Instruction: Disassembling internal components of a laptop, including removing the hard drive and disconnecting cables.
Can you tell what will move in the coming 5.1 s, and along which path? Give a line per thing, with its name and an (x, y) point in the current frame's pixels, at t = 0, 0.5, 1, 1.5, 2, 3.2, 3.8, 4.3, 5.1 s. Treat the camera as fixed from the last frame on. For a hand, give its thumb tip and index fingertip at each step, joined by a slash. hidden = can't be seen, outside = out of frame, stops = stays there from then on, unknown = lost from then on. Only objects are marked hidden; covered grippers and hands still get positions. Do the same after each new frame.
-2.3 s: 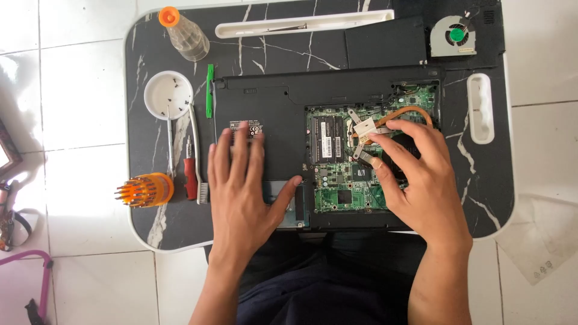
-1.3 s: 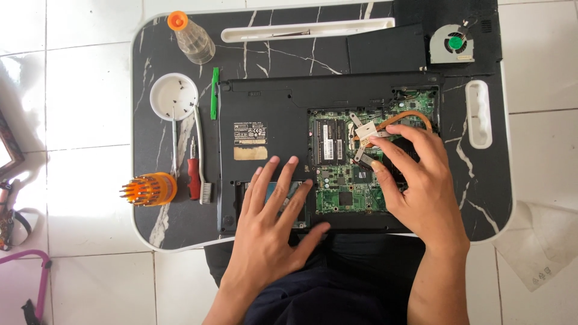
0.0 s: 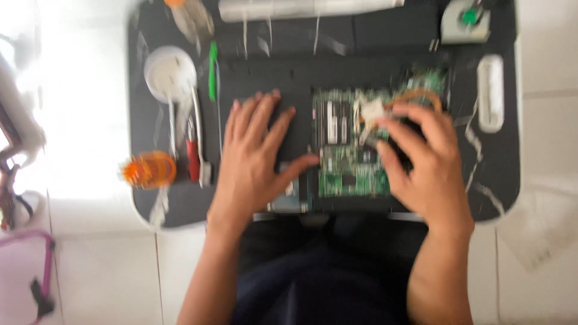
left hand: (317, 158)/(292, 110) (308, 163)/(289, 124) (287, 186)/(272, 179) (295, 202)/(269, 180) (302, 213)/(244, 174) (303, 217)/(240, 176) (309, 191)/(243, 177) (300, 193)/(240, 171) (296, 205)/(244, 176)
right hand: (381, 141)/(378, 120) (382, 143)/(381, 121) (385, 143)/(379, 122) (390, 150)/(373, 126) (350, 163)/(343, 145) (314, 186)/(310, 164) (315, 184)/(312, 162) (317, 184)/(312, 161) (312, 198)/(311, 181)

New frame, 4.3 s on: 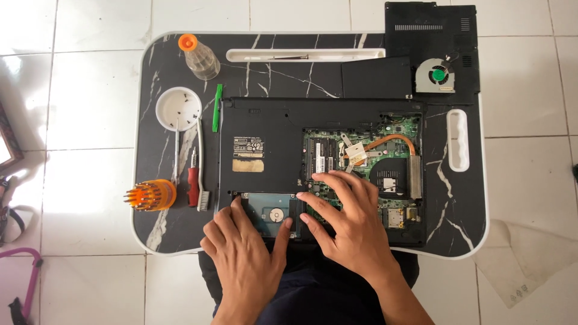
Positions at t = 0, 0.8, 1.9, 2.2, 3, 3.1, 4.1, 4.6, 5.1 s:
left hand: (288, 222)/(235, 199) (284, 233)/(238, 204) (281, 234)/(237, 210) (280, 235)/(237, 209) (270, 237)/(251, 198) (266, 238)/(249, 197) (263, 238)/(254, 218) (263, 234)/(251, 216) (257, 236)/(252, 214)
right hand: (303, 215)/(300, 194) (298, 227)/(298, 212) (293, 236)/(296, 217) (293, 237)/(295, 217) (288, 238)/(289, 214) (288, 238)/(288, 210) (291, 234)/(294, 219) (282, 235)/(289, 215) (277, 235)/(286, 208)

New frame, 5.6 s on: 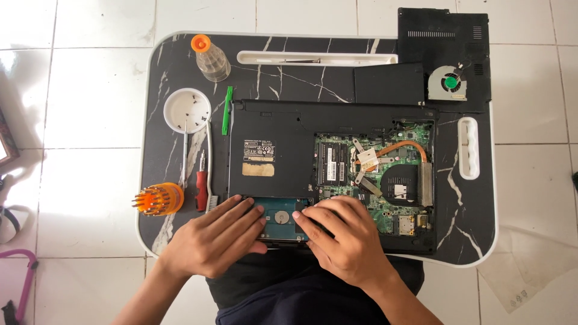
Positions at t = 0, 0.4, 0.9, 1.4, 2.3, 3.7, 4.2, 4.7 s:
2.5-inch laptop hard drive: (275, 218) (279, 216) (298, 203) (289, 220) (312, 208) (306, 195) (305, 197) (153, 246)
left hand: (271, 247)/(263, 223) (262, 219)/(254, 206) (271, 197)/(277, 187) (277, 235)/(263, 217) (294, 223)/(305, 201) (296, 217)/(297, 191) (294, 218)/(295, 190) (144, 276)/(110, 249)
right hand: (307, 224)/(296, 214) (305, 219)/(302, 209) (326, 210)/(329, 169) (320, 224)/(314, 182) (339, 202)/(336, 172) (329, 206)/(338, 164) (328, 207)/(336, 166) (330, 209)/(322, 187)

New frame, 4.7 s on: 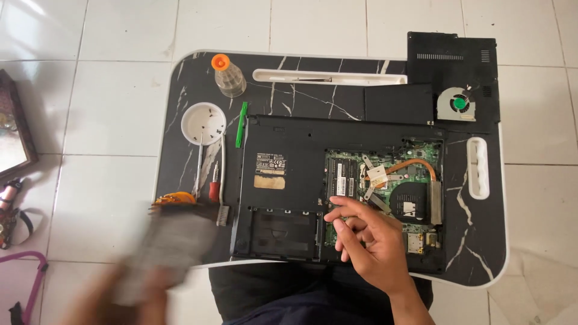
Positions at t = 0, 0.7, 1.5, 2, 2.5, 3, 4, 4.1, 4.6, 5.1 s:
2.5-inch laptop hard drive: (167, 253) (157, 157) (172, 165) (175, 166) stops
left hand: (156, 282)/(127, 255) (151, 163)/(142, 152) (170, 173)/(153, 162) (164, 176)/(156, 166) (248, 210)/(239, 200) (289, 204)/(273, 170) (261, 214)/(265, 199) (262, 213)/(266, 198) (266, 214)/(269, 192) (271, 212)/(257, 181)
right hand: (339, 223)/(332, 202) (336, 231)/(328, 212) (312, 265)/(316, 237) (315, 266)/(319, 251) (314, 271)/(319, 239) (344, 214)/(356, 182) (429, 208)/(426, 194) (424, 211)/(424, 195) (385, 219)/(396, 202) (386, 215)/(389, 206)

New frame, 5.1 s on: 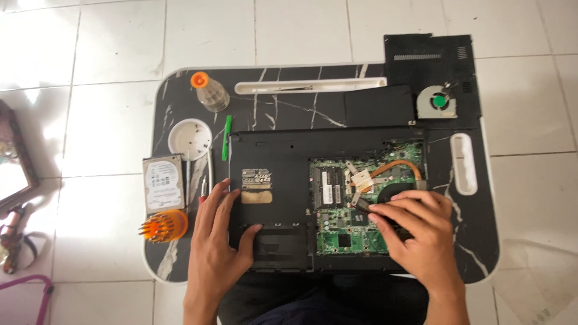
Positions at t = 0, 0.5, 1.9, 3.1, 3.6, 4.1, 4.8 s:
left hand: (255, 223)/(240, 193) (255, 223)/(239, 193) (274, 144)/(250, 122) (335, 144)/(328, 127) (284, 141)/(283, 132) (254, 137)/(260, 130) (260, 139)/(258, 125)
right hand: (370, 218)/(373, 209) (372, 217)/(372, 211) (423, 162)/(425, 142) (350, 144)/(355, 125) (329, 145)/(335, 126) (302, 151)/(307, 127) (294, 146)/(295, 128)

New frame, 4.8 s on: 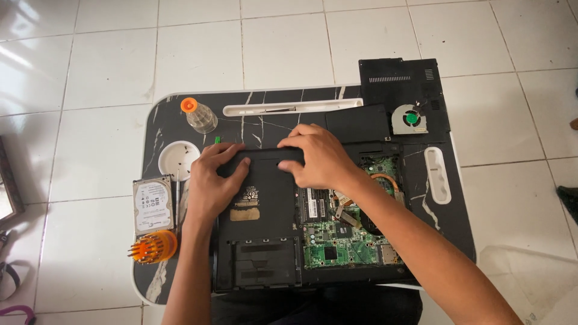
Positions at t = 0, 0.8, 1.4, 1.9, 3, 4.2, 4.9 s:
long black laptop battery: (303, 155) (308, 153) (310, 148) (310, 149) (314, 141) (291, 108) (293, 115)
left hand: (249, 159)/(246, 146) (252, 164)/(246, 138) (253, 163)/(241, 134) (256, 148)/(250, 123) (278, 105)/(284, 107) (245, 76)/(243, 77) (241, 248)/(238, 233)
right hand: (281, 165)/(281, 148) (282, 160)/(287, 146) (303, 156)/(306, 134) (295, 157)/(299, 133) (303, 157)/(305, 129) (291, 126)/(277, 103) (375, 201)/(368, 184)

